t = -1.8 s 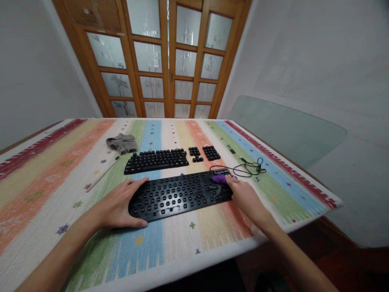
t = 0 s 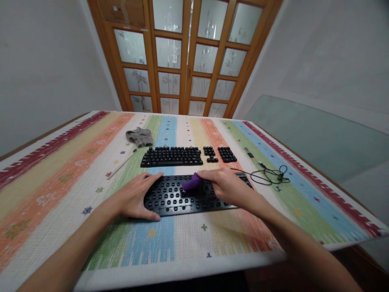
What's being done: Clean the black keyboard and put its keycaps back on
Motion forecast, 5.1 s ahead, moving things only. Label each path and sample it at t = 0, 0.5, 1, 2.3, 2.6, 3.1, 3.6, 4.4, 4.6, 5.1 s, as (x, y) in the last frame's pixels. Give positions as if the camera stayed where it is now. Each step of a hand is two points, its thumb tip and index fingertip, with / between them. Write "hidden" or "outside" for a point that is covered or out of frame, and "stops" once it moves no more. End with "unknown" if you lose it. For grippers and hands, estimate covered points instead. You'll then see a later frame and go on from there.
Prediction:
purple cloth: (191, 183) (186, 198) (223, 198) hidden (215, 173) (199, 141) (190, 141) stops
left hand: (158, 219)/(163, 174) (158, 218)/(163, 175) (158, 218)/(163, 175) (157, 220)/(163, 176) (158, 221)/(164, 177) (162, 217)/(166, 178) (162, 215)/(166, 178) (165, 214)/(168, 180) (164, 213)/(167, 182) (150, 176)/(155, 169)
right hand: (211, 183)/(192, 185) (207, 196)/(189, 199) (244, 196)/(225, 199) unknown

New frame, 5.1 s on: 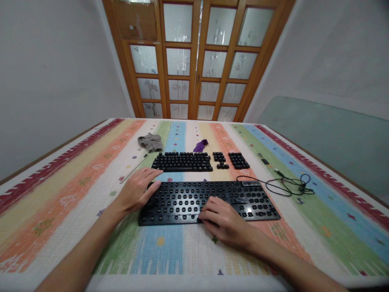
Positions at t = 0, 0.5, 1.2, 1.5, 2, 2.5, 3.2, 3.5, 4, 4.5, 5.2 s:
black keycap: (160, 153) (160, 153) (160, 153) (161, 153) (153, 166) (152, 183) stops
left hand: (159, 181)/(164, 174) (144, 152)/(148, 151) (161, 150)/(159, 148) (162, 151)/(159, 147) (154, 165)/(149, 171) (154, 182)/(149, 188) (152, 182)/(147, 189) (152, 183)/(149, 185) stops
right hand: (204, 219)/(200, 223) (204, 221)/(200, 225) (205, 221)/(201, 226) (205, 221)/(202, 227) (206, 213)/(206, 223) (158, 189)/(156, 184) (151, 188)/(153, 185) (150, 186)/(153, 185) (149, 187)/(152, 184) (152, 187)/(151, 185) (167, 153)/(165, 154)

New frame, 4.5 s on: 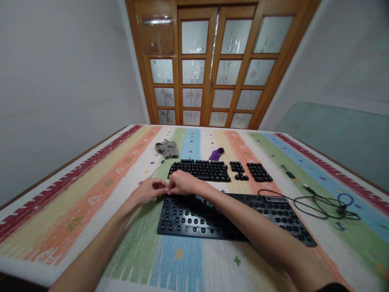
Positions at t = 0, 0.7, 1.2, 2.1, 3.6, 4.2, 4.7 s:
black keycap: (182, 161) (182, 161) (182, 160) (179, 190) (177, 191) stops
left hand: (171, 192)/(168, 193) (170, 191)/(167, 193) (169, 191)/(167, 193) (175, 193)/(179, 181) (176, 193)/(179, 193) stops
right hand: (169, 194)/(168, 191) (183, 160)/(182, 161) (183, 160)/(180, 162) (180, 193)/(181, 187) (181, 192)/(179, 196) (180, 195)/(178, 198) (180, 195)/(178, 194)

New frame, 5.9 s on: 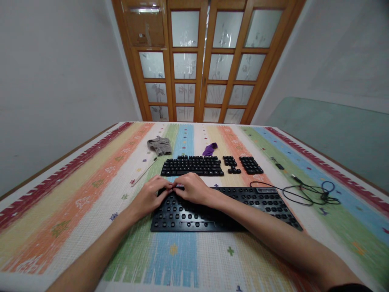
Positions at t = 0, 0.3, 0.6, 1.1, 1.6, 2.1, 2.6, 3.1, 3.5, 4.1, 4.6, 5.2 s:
black keycap: (182, 157) (182, 157) (182, 157) (182, 157) (182, 157) (179, 157) (178, 157) (177, 155) (177, 186) (179, 188) (177, 187) hidden
left hand: (170, 189)/(173, 191) (170, 190)/(173, 193) (171, 193)/(172, 195) (171, 193)/(171, 196) (165, 191)/(169, 185) (165, 192)/(169, 185) (166, 192)/(170, 186) (168, 190)/(171, 184) (172, 192)/(177, 186) (173, 192)/(180, 190) (175, 192)/(177, 193) (179, 196)/(180, 194)
right hand: (175, 190)/(172, 189) (175, 190)/(174, 191) (174, 192)/(176, 192) (175, 192)/(175, 191) (180, 158)/(178, 158) (182, 156)/(178, 157) (179, 157)/(177, 158) (178, 157)/(177, 154) (179, 188)/(179, 183) (179, 190)/(178, 188) (178, 189)/(175, 189) (180, 184)/(177, 185)

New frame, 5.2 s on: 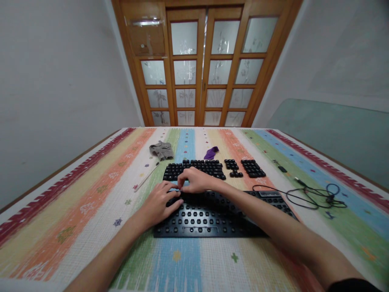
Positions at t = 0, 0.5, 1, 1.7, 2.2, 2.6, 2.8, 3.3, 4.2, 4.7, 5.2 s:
black keycap: (185, 161) (185, 161) (183, 161) (184, 164) (186, 192) (187, 193) (186, 194) (187, 194) hidden hidden hidden
black keycap: hidden hidden hidden hidden (189, 161) (189, 161) (189, 161) (189, 161) (187, 160) (191, 170) (188, 191)
left hand: (181, 201)/(182, 198) (181, 200)/(184, 197) (181, 200)/(183, 198) (180, 198)/(182, 197) (181, 198)/(186, 191) (183, 201)/(187, 195) (184, 202)/(188, 197) (186, 204)/(188, 198) (187, 209)/(189, 195) stops
right hand: (182, 188)/(179, 189) (186, 160)/(183, 163) (186, 160)/(183, 160) (186, 166)/(186, 162) (189, 194)/(185, 190) (187, 194)/(184, 191) (188, 194)/(184, 192) (186, 194)/(185, 192) (188, 160)/(186, 162) (191, 171)/(190, 171) (190, 192)/(189, 191)

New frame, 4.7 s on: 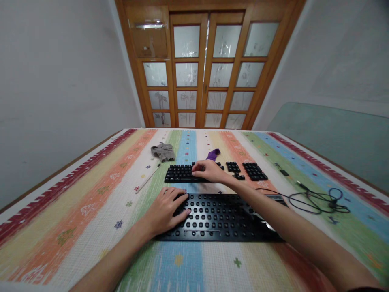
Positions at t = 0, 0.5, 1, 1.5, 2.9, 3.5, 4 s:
black keycap: (193, 172) (191, 194) (193, 195) (193, 195) hidden hidden hidden
black keycap: hidden (196, 163) (196, 163) (196, 163) (196, 163) (194, 161) (200, 176)
left hand: (189, 210)/(191, 198) (189, 211)/(191, 198) (190, 212)/(194, 195) (190, 212)/(194, 196) (192, 219)/(197, 199) stops
right hand: (193, 174)/(192, 173) (192, 195)/(191, 194) (193, 196)/(192, 194) (194, 196)/(193, 194) (197, 162)/(195, 163) (195, 162)/(192, 163) (198, 178)/(195, 175)

